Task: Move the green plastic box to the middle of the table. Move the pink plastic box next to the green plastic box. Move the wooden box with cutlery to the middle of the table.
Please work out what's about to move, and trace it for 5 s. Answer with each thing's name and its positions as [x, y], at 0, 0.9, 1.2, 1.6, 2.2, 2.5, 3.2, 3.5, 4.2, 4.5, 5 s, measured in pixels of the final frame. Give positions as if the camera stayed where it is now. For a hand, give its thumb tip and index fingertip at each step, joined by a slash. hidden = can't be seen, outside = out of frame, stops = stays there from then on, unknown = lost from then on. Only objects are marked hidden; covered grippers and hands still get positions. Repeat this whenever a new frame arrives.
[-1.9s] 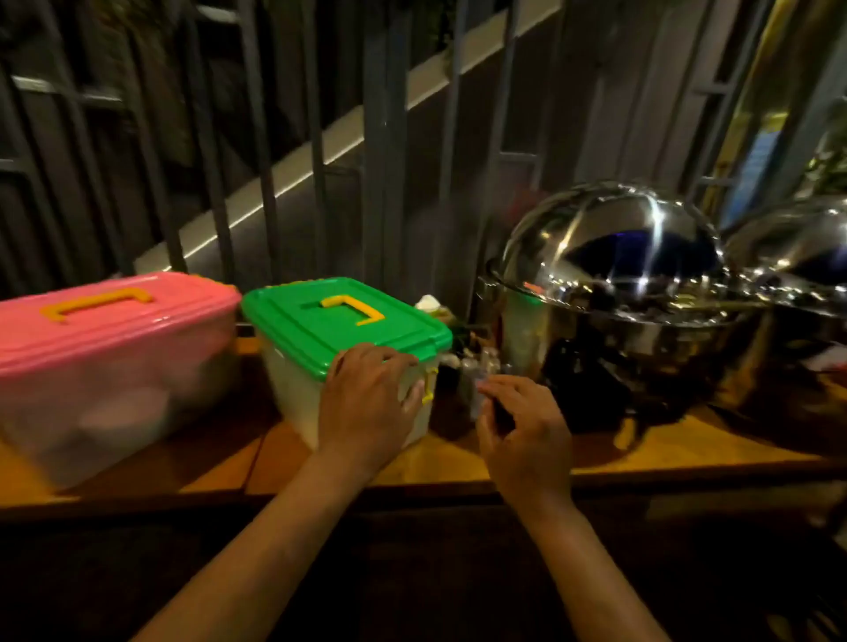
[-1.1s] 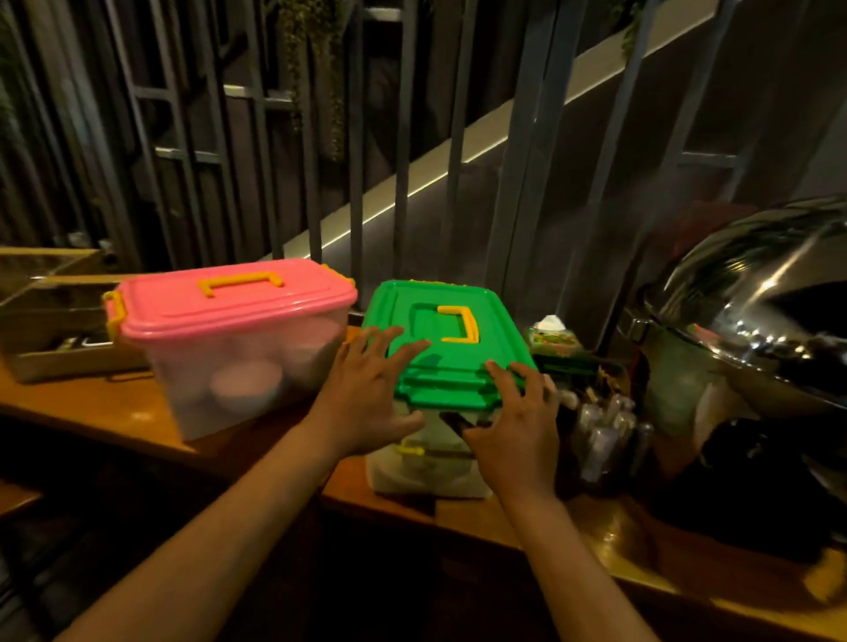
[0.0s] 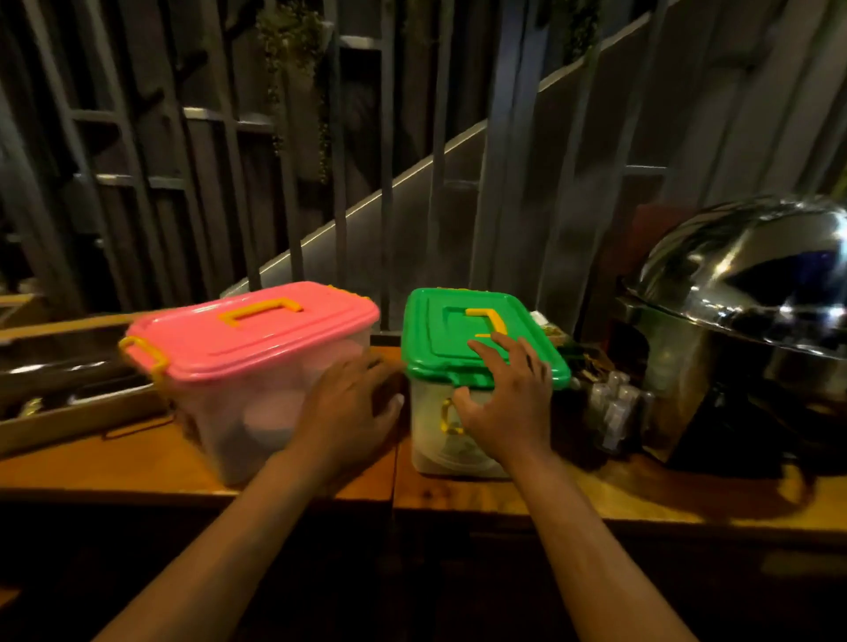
plastic box with pink lid: [258, 368] [299, 361] [320, 371] [357, 368] [370, 363] [407, 370] stops
wooden box with black chopsticks: [73, 384] [73, 384] [73, 384] [73, 384] [73, 384] [73, 384] [95, 363] [109, 368] [156, 384] [192, 385] [195, 382]
left hand: [389, 397]/[393, 364] [158, 371]/[160, 314] [233, 384]/[238, 330] [299, 377]/[292, 329] [170, 390]/[174, 356] outside outside outside [60, 368]/[60, 362] [101, 374]/[94, 370] [81, 375]/[89, 375]
right hand: [452, 388]/[461, 348] [149, 372]/[189, 344] [249, 389]/[270, 355] [324, 387]/[342, 352] [223, 370]/[241, 339] [61, 372]/[71, 350] outside/[2, 354] outside/[8, 353] [87, 414]/[126, 370] [134, 416]/[169, 372] [139, 410]/[177, 369]

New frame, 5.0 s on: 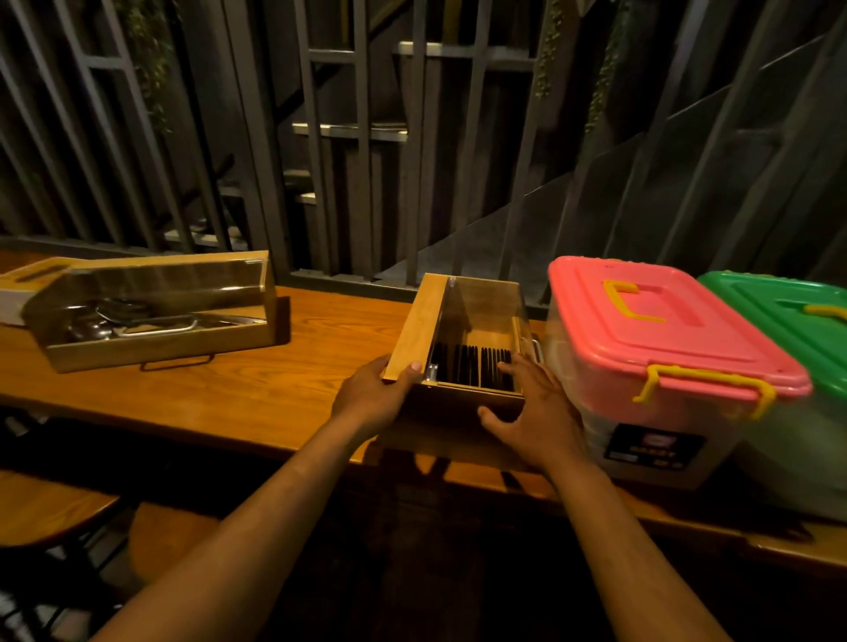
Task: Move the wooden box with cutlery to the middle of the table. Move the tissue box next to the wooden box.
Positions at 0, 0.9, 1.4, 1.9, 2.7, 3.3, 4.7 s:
wooden box with black chopsticks: [461, 364] [527, 369] stops
wooden box with metal cutlery: [156, 311] [162, 305] [173, 309] [163, 307] [224, 330] [316, 344] [346, 345]
white tissue box with orange top: [29, 287] [29, 287] [29, 287] [29, 287] [29, 287] [29, 287] [3, 280]
left hand: [413, 360]/[396, 355] [38, 303]/[29, 284] [36, 308]/[41, 297] [47, 297]/[41, 288] [122, 325]/[124, 317] [239, 337]/[229, 327] [27, 287]/[7, 271]
right hand: [477, 404]/[496, 360] [103, 348]/[123, 314] [90, 333]/[101, 300] [67, 339]/[89, 302] [169, 369]/[183, 331] [279, 383]/[295, 344] [16, 341]/[34, 322]

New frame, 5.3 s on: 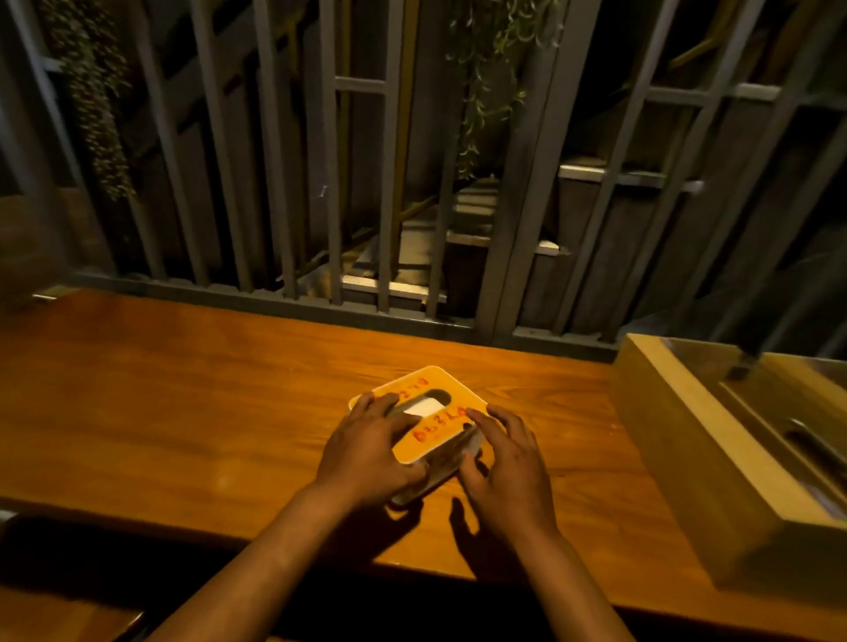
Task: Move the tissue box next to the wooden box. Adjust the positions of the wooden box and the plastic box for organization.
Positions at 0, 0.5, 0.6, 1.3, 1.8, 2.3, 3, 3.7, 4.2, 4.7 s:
wooden box with black chopsticks: [807, 417] [807, 417] [807, 417] [807, 417] [807, 417] [807, 417] [807, 417] [807, 417] [807, 417] [844, 462]
wooden box with metal cutlery: [728, 457] [728, 457] [728, 457] [728, 457] [728, 457] [728, 457] [736, 454] [689, 406] [691, 404] [696, 409]
white tissue box with orange top: [423, 430] [606, 476] [605, 474] [580, 404] [559, 358] [571, 353] stops
left hand: [427, 464]/[421, 410] [581, 495]/[599, 443] [583, 500]/[595, 450] [578, 441]/[586, 393] [561, 390]/[561, 347] [590, 388]/[594, 348] outside [743, 453]/[734, 404] [734, 453]/[727, 400] outside
right hand: [464, 451]/[467, 406] [616, 521]/[618, 462] [627, 539]/[622, 464] [631, 441]/[620, 406] [597, 404]/[588, 346] [616, 389]/[610, 350] outside [778, 466]/[774, 402] [781, 466]/[775, 401] outside

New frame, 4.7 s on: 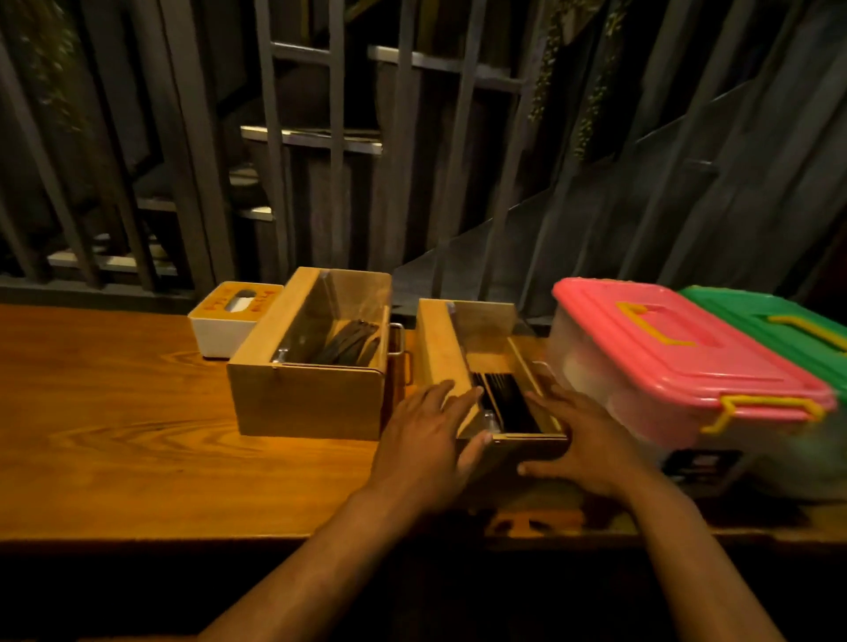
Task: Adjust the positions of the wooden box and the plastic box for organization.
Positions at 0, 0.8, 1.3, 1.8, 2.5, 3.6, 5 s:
plastic box with pink lid: [668, 373] [668, 373] [668, 373] [668, 373] [592, 378] [560, 341] [582, 337]
wooden box with black chopsticks: [487, 390] [453, 359] [456, 356] [463, 354] [477, 360] stops
left hand: [489, 431]/[481, 387] [467, 386]/[458, 352] [465, 377]/[455, 344] [471, 384]/[472, 355] [760, 417]/[713, 361] [662, 363]/[630, 322] [648, 351]/[624, 314]
right hand: [517, 464]/[525, 389] [481, 406]/[492, 349] [477, 398]/[488, 342] [509, 378]/[505, 340] [774, 435]/[746, 358] [673, 378]/[659, 323] [658, 368]/[670, 307]

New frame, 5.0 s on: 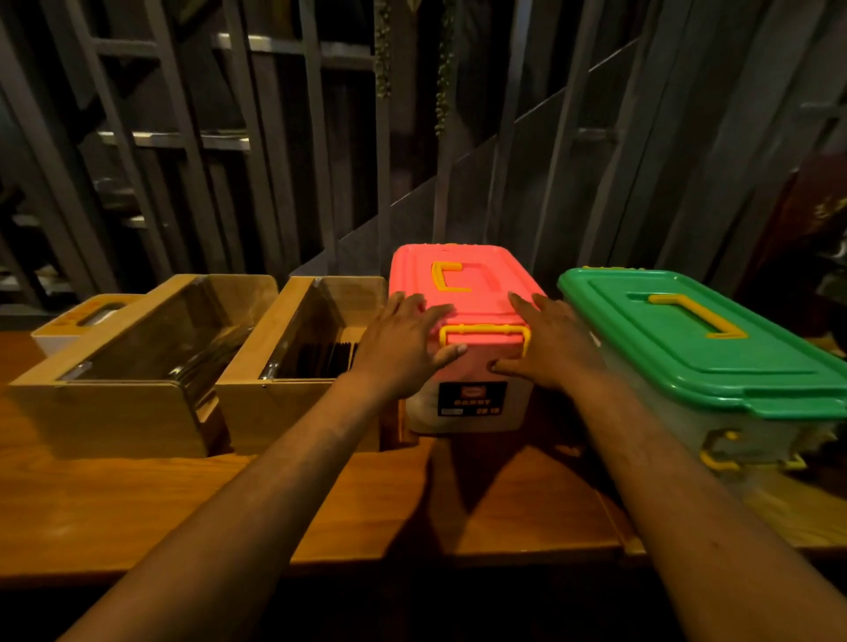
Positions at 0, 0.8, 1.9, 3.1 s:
plastic box with green lid: [695, 368] [672, 366] [619, 340] [595, 325]
left hand: [464, 345]/[451, 305] [769, 425]/[734, 361] [680, 379]/[651, 325] [595, 316]/[609, 307]
right hand: [491, 363]/[513, 293] [785, 384]/[772, 348] [732, 369]/[695, 315] [688, 343]/[663, 297]

